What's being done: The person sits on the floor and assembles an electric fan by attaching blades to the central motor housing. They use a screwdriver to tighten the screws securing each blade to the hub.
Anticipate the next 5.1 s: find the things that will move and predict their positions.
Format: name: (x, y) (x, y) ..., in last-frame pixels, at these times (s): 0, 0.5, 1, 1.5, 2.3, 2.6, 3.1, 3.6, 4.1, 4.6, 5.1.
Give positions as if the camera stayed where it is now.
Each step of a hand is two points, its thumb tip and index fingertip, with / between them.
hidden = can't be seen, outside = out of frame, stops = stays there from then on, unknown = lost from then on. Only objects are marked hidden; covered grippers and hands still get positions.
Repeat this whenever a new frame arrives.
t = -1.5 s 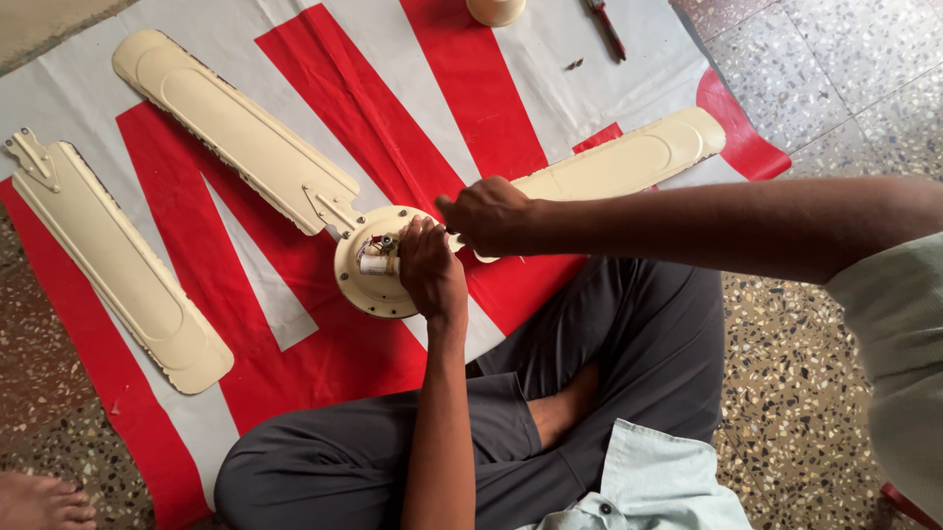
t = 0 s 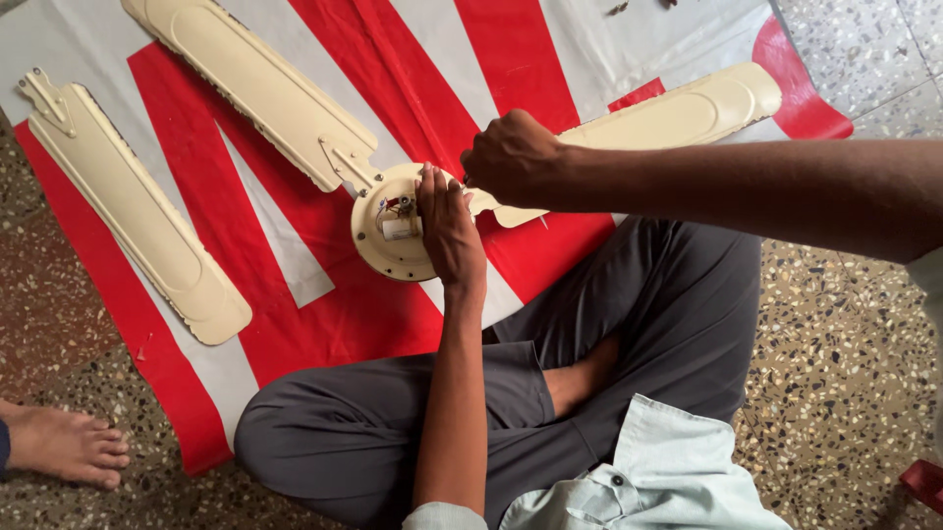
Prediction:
right hand: (490, 177)/(501, 166) (480, 177)/(460, 166) (485, 178)/(484, 168) (489, 179)/(491, 171) (485, 182)/(475, 171) (470, 189)/(486, 167) (462, 175)/(499, 166) (488, 187)/(473, 172) (477, 190)/(473, 172) (478, 186)/(456, 175) (468, 188)/(491, 163)

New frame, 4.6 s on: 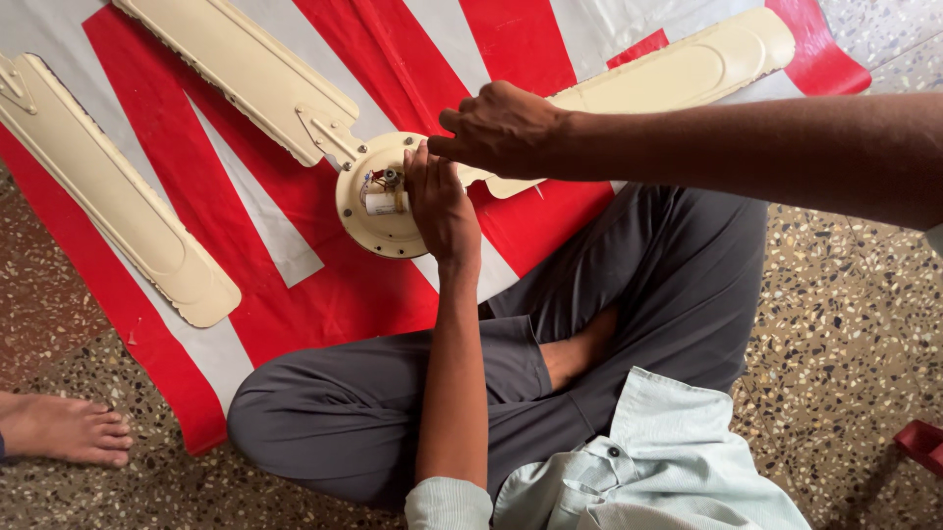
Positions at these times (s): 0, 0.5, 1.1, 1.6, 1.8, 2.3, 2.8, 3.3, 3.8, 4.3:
right hand: (468, 148)/(445, 135) (458, 150)/(483, 121) (466, 145)/(455, 126) (462, 155)/(467, 131) (462, 156)/(458, 133) (465, 151)/(476, 127) (466, 162)/(466, 129) (466, 154)/(478, 127) (468, 162)/(473, 129) (476, 163)/(456, 119)

